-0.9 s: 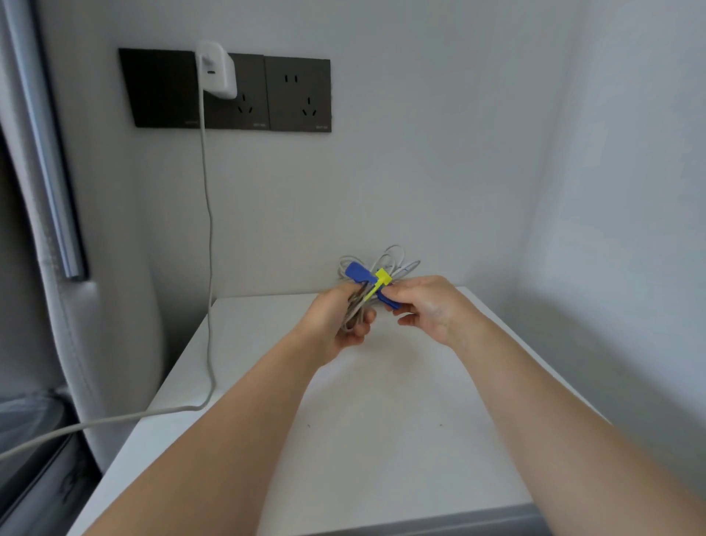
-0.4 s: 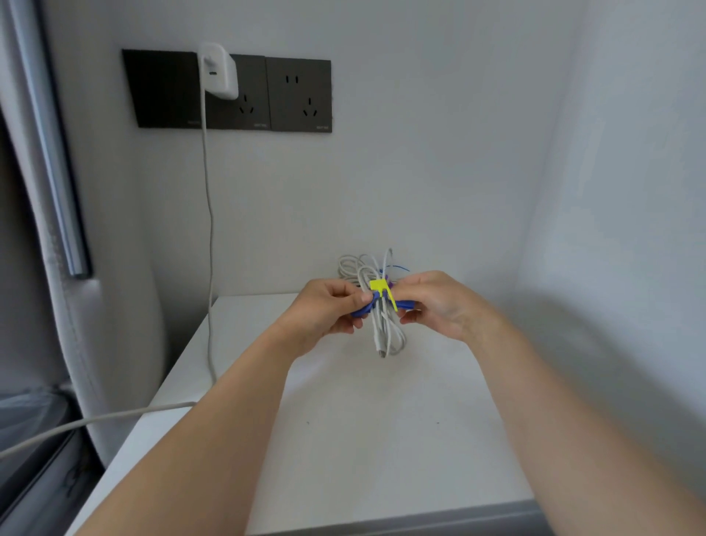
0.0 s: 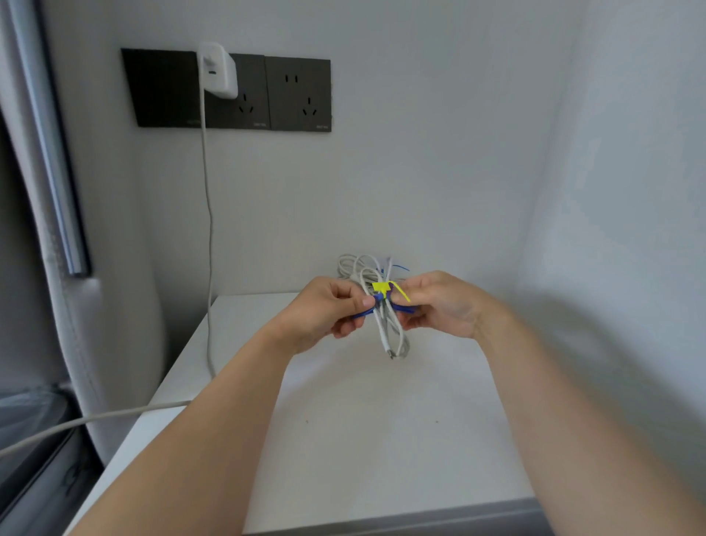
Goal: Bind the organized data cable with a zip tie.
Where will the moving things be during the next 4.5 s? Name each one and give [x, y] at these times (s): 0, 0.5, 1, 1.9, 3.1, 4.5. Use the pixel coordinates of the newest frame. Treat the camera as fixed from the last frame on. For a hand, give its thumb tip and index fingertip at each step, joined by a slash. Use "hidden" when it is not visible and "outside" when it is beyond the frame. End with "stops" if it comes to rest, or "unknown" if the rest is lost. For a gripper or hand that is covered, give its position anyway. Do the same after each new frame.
coiled white cable with yellow and blue ties: [384, 304] [386, 305] [375, 294] [373, 297] [377, 303] [384, 319]
left hand: [372, 300]/[362, 314] [377, 298]/[369, 314] [366, 293]/[365, 305] [362, 306]/[359, 310] [371, 302]/[365, 308] [357, 313]/[362, 311]
right hand: [386, 299]/[376, 303] [391, 303]/[397, 312] [369, 302]/[373, 303] [376, 313]/[388, 315] [377, 305]/[382, 318] [411, 306]/[405, 308]

